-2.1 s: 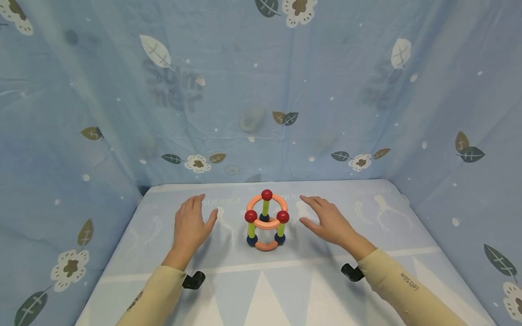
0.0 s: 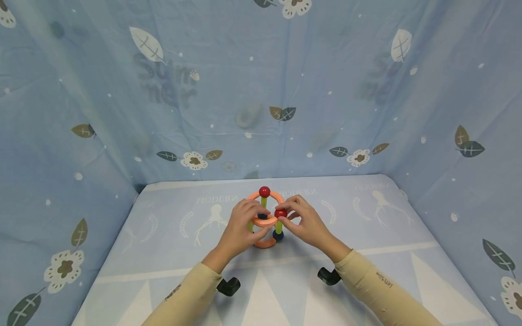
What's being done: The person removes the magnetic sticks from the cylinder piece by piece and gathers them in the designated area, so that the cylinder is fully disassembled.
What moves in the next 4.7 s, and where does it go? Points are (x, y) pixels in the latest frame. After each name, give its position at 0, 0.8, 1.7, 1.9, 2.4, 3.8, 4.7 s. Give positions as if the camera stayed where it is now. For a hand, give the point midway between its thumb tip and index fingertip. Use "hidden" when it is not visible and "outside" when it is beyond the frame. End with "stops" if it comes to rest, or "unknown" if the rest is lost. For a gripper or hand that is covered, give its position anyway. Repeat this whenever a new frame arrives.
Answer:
left hand: (269, 222) (270, 223) (267, 227) (267, 227) (267, 228) (255, 210) (235, 218)
right hand: (275, 215) (275, 216) (275, 216) (274, 216) (275, 215) (282, 216) (284, 227)

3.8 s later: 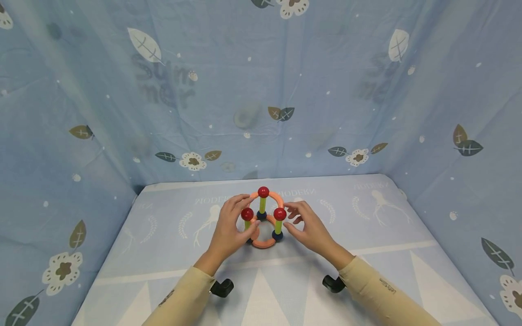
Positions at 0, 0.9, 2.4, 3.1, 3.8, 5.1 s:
curved orange magnetic stick: (256, 225) (256, 225) (256, 227) (272, 224) (276, 223) (276, 222)
curved orange magnetic stick: (251, 197) (251, 197) (248, 199) (248, 207) stops
left hand: (254, 211) (234, 219) (246, 238) (256, 244) (260, 243) (238, 221)
right hand: (281, 216) (283, 227) (277, 233) (279, 220) (278, 216) (281, 219)

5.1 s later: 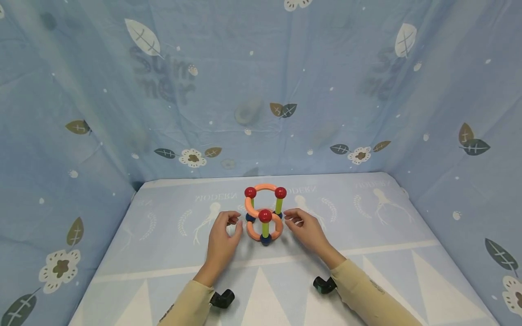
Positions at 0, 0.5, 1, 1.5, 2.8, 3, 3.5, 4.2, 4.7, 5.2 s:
curved orange magnetic stick: (277, 221) (276, 218) (276, 219) (277, 221) (279, 221) (281, 220) (297, 217) (314, 218) stops
left hand: (239, 220) (251, 211) (267, 216) stops
right hand: (282, 218) (275, 216) (270, 219) (269, 219) (272, 219) (275, 219) (291, 216) (310, 211) stops

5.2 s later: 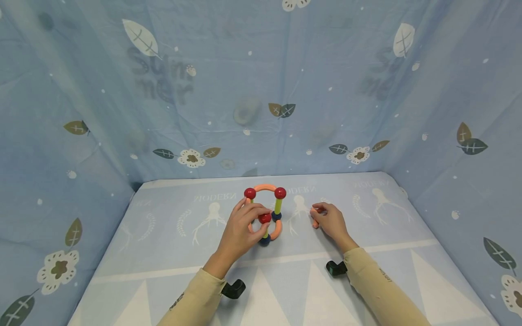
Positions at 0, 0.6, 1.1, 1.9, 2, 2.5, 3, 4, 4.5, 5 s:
left hand: (266, 218) (267, 218) (253, 209) (239, 217) (241, 220) (242, 219) (246, 216) (245, 221) stops
right hand: (310, 209) (307, 212) (301, 216) (288, 224) (285, 226) (276, 227) (276, 225) (274, 228) (268, 238) (270, 236)

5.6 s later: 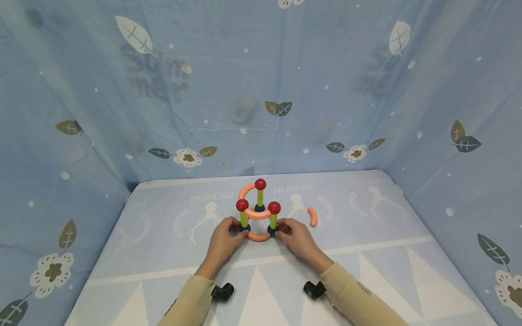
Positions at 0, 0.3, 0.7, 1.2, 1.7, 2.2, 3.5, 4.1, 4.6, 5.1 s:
left hand: (242, 229) (244, 233) (245, 234) (245, 234) (245, 234) (237, 221) (266, 214) (266, 217) (266, 219) (263, 221)
right hand: (273, 229) (275, 224) (275, 224) (276, 225) (276, 226) (277, 221) (272, 205) stops

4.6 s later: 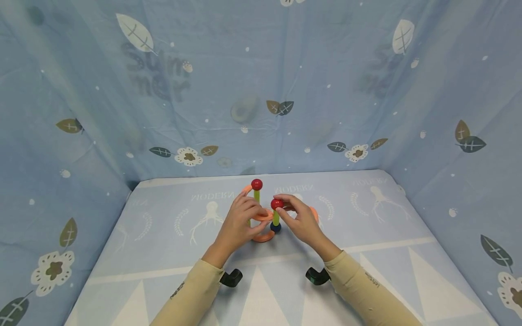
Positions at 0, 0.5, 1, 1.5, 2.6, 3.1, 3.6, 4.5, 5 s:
curved orange magnetic stick: (262, 218) (255, 222) (255, 221) (255, 221) (255, 221) (255, 222) (260, 224) (269, 226) (269, 226)
left hand: (267, 219) (263, 221) (266, 218) (263, 214) (240, 220) (244, 233) (248, 238) (253, 244) (235, 228)
right hand: (273, 204) (273, 203) (273, 203) (277, 204) (278, 220) (275, 226) (276, 223) (278, 220) (281, 221)

